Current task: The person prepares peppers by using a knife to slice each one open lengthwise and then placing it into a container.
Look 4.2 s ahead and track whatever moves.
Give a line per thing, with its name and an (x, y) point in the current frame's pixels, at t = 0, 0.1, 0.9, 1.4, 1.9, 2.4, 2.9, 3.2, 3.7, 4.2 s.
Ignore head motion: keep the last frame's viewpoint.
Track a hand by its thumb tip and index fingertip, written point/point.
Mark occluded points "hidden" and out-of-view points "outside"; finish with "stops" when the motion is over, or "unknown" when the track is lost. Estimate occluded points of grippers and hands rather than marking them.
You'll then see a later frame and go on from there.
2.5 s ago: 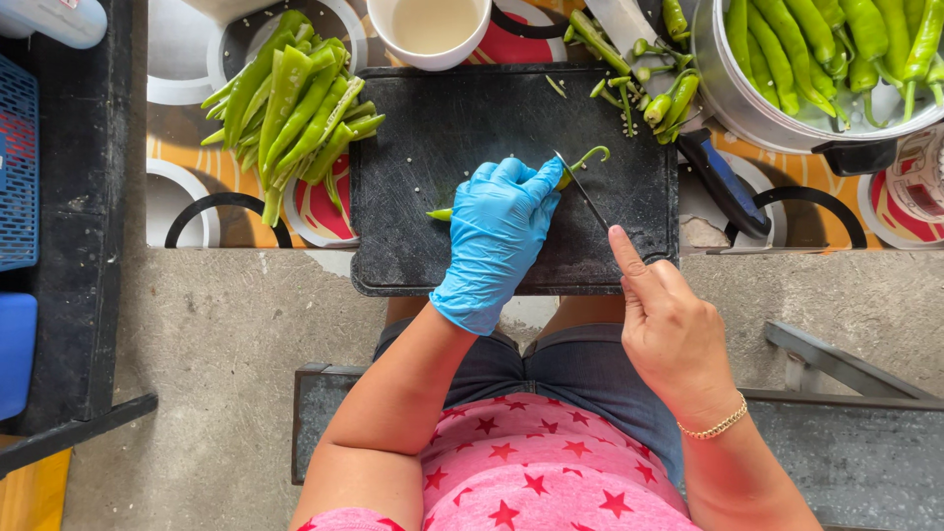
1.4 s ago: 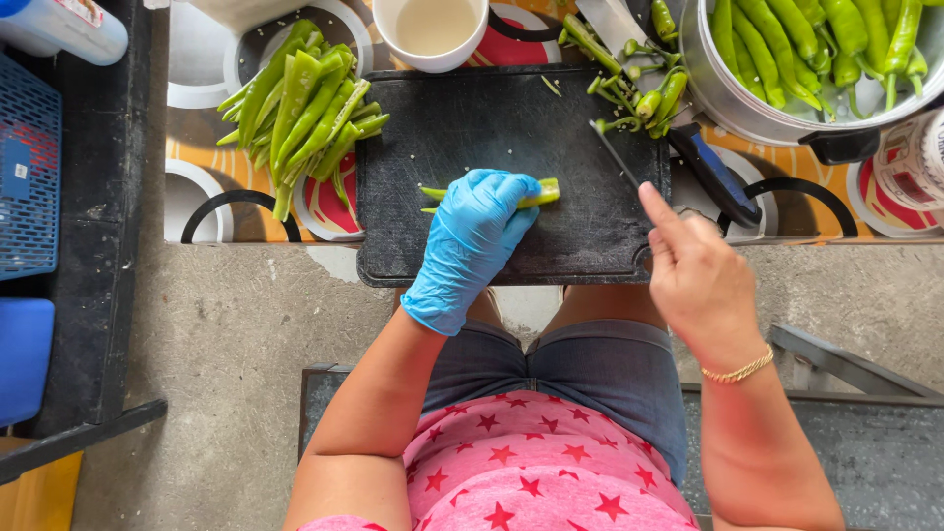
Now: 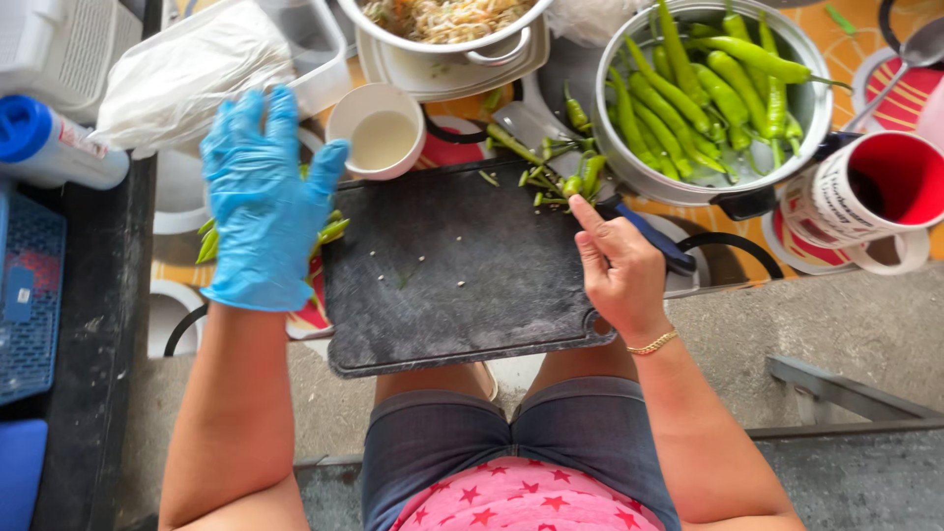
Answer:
small kitchen knife: (558, 184) (562, 183) hidden hidden hidden hidden hidden (572, 217) (512, 303) (501, 304)
long green pepper: (677, 52) (677, 52) (677, 52) (702, 13) (691, 25) (684, 67) (684, 67) (684, 67) hidden hidden
green pepper: hidden hidden hidden hidden hidden hidden (566, 248) (492, 295) (487, 295) (482, 298)
left hand: (348, 147)/(286, 91) (439, 136)/(405, 71) (646, 100)/(674, 87) (709, 38)/(704, 17) (716, 94)/(752, 73) (672, 112)/(696, 95) (532, 265)/(544, 223) (477, 309)/(477, 279) stops
right hand: (576, 231)/(572, 195) (579, 229)/(574, 195) (588, 228)/(583, 186) (596, 222)/(596, 179) (597, 227)/(594, 190) (594, 228)/(590, 189) (582, 225)/(576, 180) (600, 262)/(584, 213) (579, 331)/(537, 307) (571, 320)/(521, 301)

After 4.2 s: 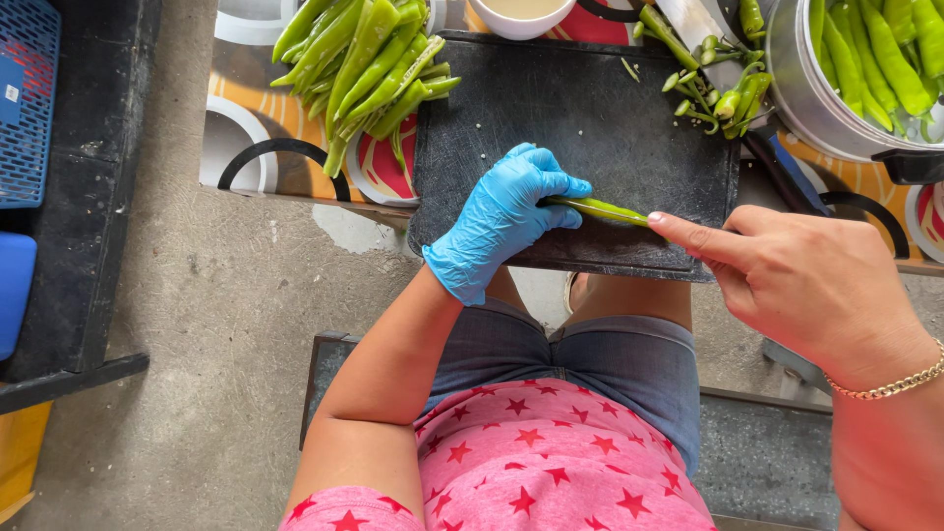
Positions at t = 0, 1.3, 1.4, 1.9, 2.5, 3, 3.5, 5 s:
small kitchen knife: (627, 217) (621, 209) (628, 211) (642, 221) (662, 232) (669, 235) (678, 244) (677, 251)
green pepper: (587, 207) (596, 208) (596, 208) (611, 219) (613, 222) (610, 223) (607, 223) (545, 205)
left hand: (572, 226)/(584, 188) (573, 222)/(583, 190) (572, 221)/(582, 189) (613, 238)/(622, 206) (602, 237)/(611, 209) (626, 244)/(630, 218) (626, 245)/(632, 219) (559, 186)/(543, 149)
right hand: (712, 250)/(657, 217) (734, 261)/(651, 209) (742, 260)/(662, 214) (745, 265)/(663, 224) (768, 279)/(692, 238) (769, 290)/(697, 241) (784, 307)/(713, 249) (707, 319)/(706, 271)

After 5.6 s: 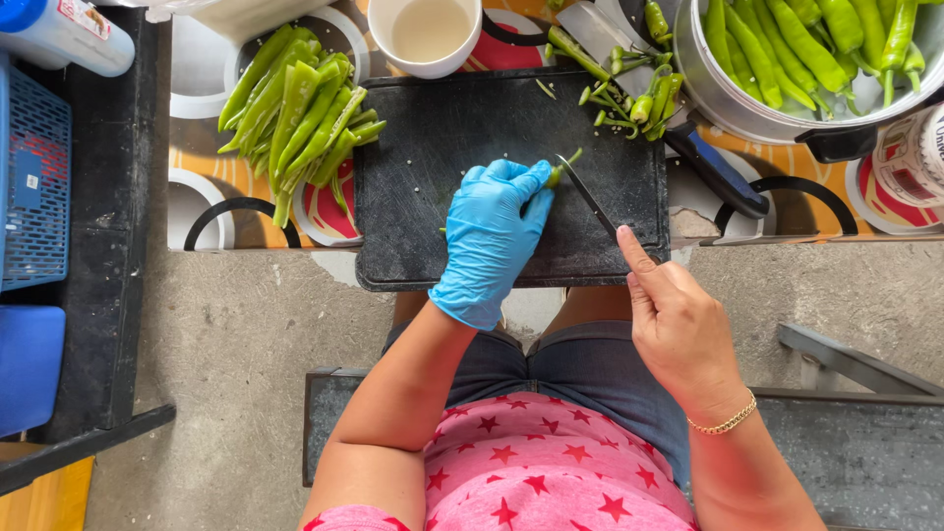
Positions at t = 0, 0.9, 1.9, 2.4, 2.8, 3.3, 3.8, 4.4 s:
small kitchen knife: (594, 207) (572, 189) (603, 182) (650, 92) (647, 111) (646, 121) hidden hidden
green pepper: (516, 195) (512, 203) (521, 201) (495, 185) (271, 40) (285, 64) (298, 87) (298, 87)
left hand: (546, 195)/(546, 168) (555, 199)/(554, 172) (540, 217)/(531, 171) (500, 198)/(496, 167) (286, 44)/(286, 33) (584, 8)/outside (757, 76)/(753, 79) (747, 89)/(764, 89)
right hand: (630, 280)/(619, 230) (609, 260)/(593, 211) (652, 245)/(629, 202) (671, 159)/(672, 116) (674, 167)/(677, 131) (675, 188)/(682, 146) (672, 192)/(675, 149) (682, 175)/(685, 131)

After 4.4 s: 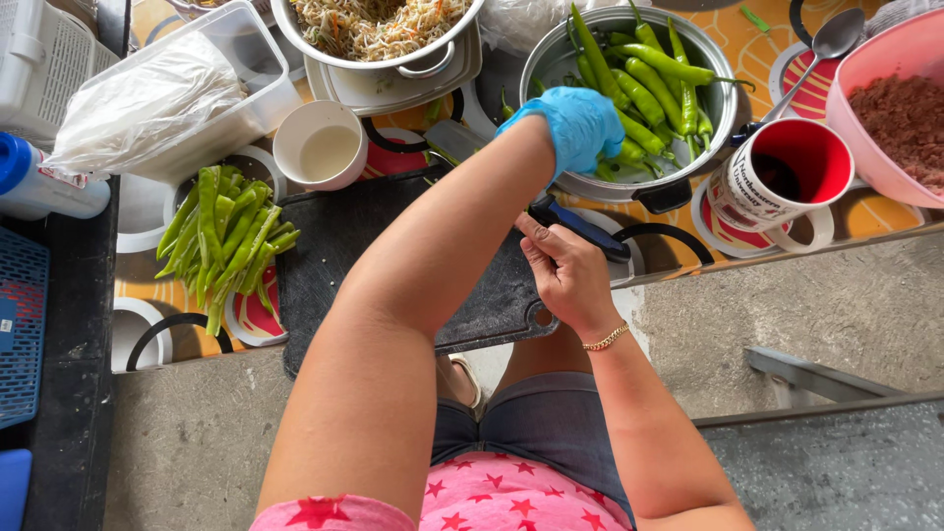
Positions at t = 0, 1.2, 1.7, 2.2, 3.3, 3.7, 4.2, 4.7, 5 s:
small kitchen knife: hidden (457, 238) (450, 292) (427, 299) (426, 294) (449, 294) (460, 299) (478, 300) (497, 301)
green pepper: (608, 159) (429, 282) (421, 290) (434, 290) (445, 296) stops
left hand: (589, 152)/(605, 149) (408, 298)/(406, 271) (411, 306)/(408, 279) (415, 306)/(412, 280) (435, 309)/(433, 284) (433, 310)/(431, 284) (459, 324)/(458, 290) (458, 313)/(455, 289) (458, 315)/(456, 290)
right hand: (517, 235)/(504, 202) (501, 267)/(476, 238) (516, 312)/(464, 291) (488, 324)/(448, 295) (509, 319)/(454, 289) (531, 321)/(476, 293) (546, 321)/(488, 294) (558, 318)/(504, 296) (586, 328)/(522, 296)

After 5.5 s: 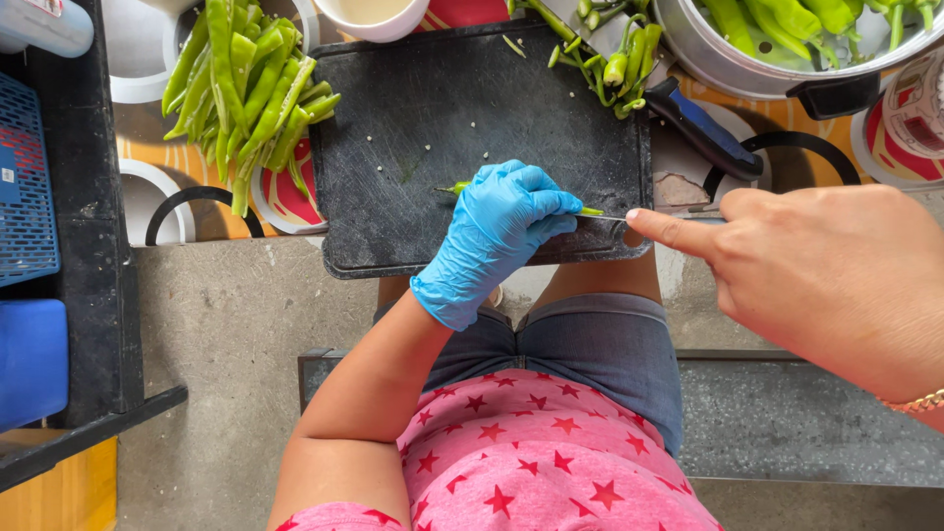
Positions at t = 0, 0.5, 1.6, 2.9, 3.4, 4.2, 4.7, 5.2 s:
small kitchen knife: (614, 218) (652, 226) (583, 187) (529, 150) (569, 195) (623, 61) (621, 56) (624, 95)
green pepper: (528, 199) (527, 199) (493, 178) (474, 189) (490, 175) (377, 112) hidden hidden
left hand: (574, 230)/(574, 208) (570, 232)/(569, 209) (500, 177)/(523, 141) (521, 180)/(523, 152) (522, 205)/(500, 144) (386, 121)/(387, 100) (193, 16)/outside (640, 24)/outside
right hand: (743, 267)/(648, 220) (779, 268)/(701, 226) (608, 269)/(606, 213) (563, 237)/(551, 182) (611, 271)/(598, 221) (648, 138)/(653, 87) (643, 131)/(652, 78) (639, 141)/(642, 93)

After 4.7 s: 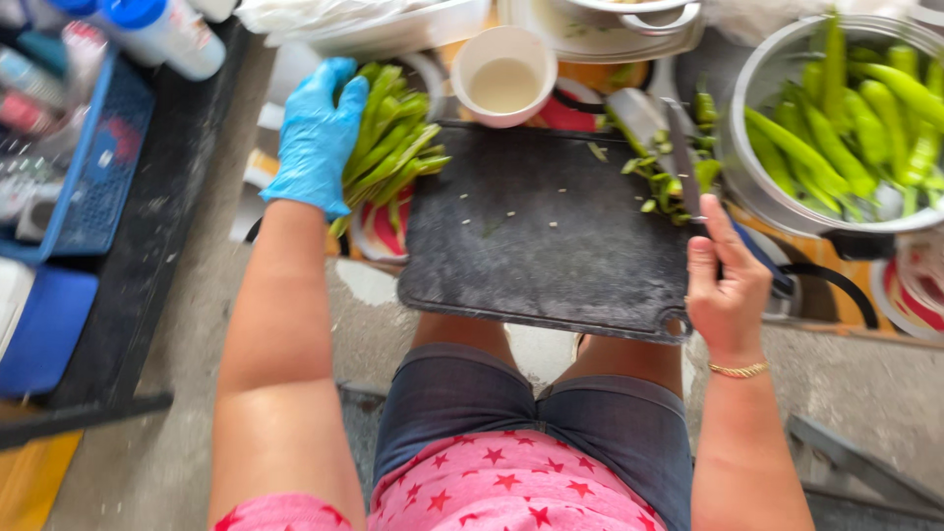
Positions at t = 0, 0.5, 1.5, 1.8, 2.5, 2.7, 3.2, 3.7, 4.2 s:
small kitchen knife: (686, 174) (686, 201) (693, 204) (673, 184) (586, 287) (576, 281) (574, 280) (566, 272) (562, 273)
green pepper: (797, 150) (797, 150) (685, 138) (570, 260) (570, 271) (567, 270) (568, 275) (577, 278) (577, 283)
left hand: (361, 77)/(349, 58) (709, 155)/(731, 122) (643, 124)/(654, 106) (537, 268)/(545, 240) (534, 286)/(542, 255) (536, 286)/(543, 256) (537, 289)/(544, 259) (538, 289)/(547, 258) (552, 292)/(560, 264)
right hand: (695, 232)/(708, 194) (693, 238)/(700, 203) (697, 235)/(705, 200) (683, 234)/(694, 196) (677, 328)/(611, 291) (674, 318)/(601, 285) (673, 328)/(603, 284) (662, 320)/(594, 274) (659, 325)/(591, 280)

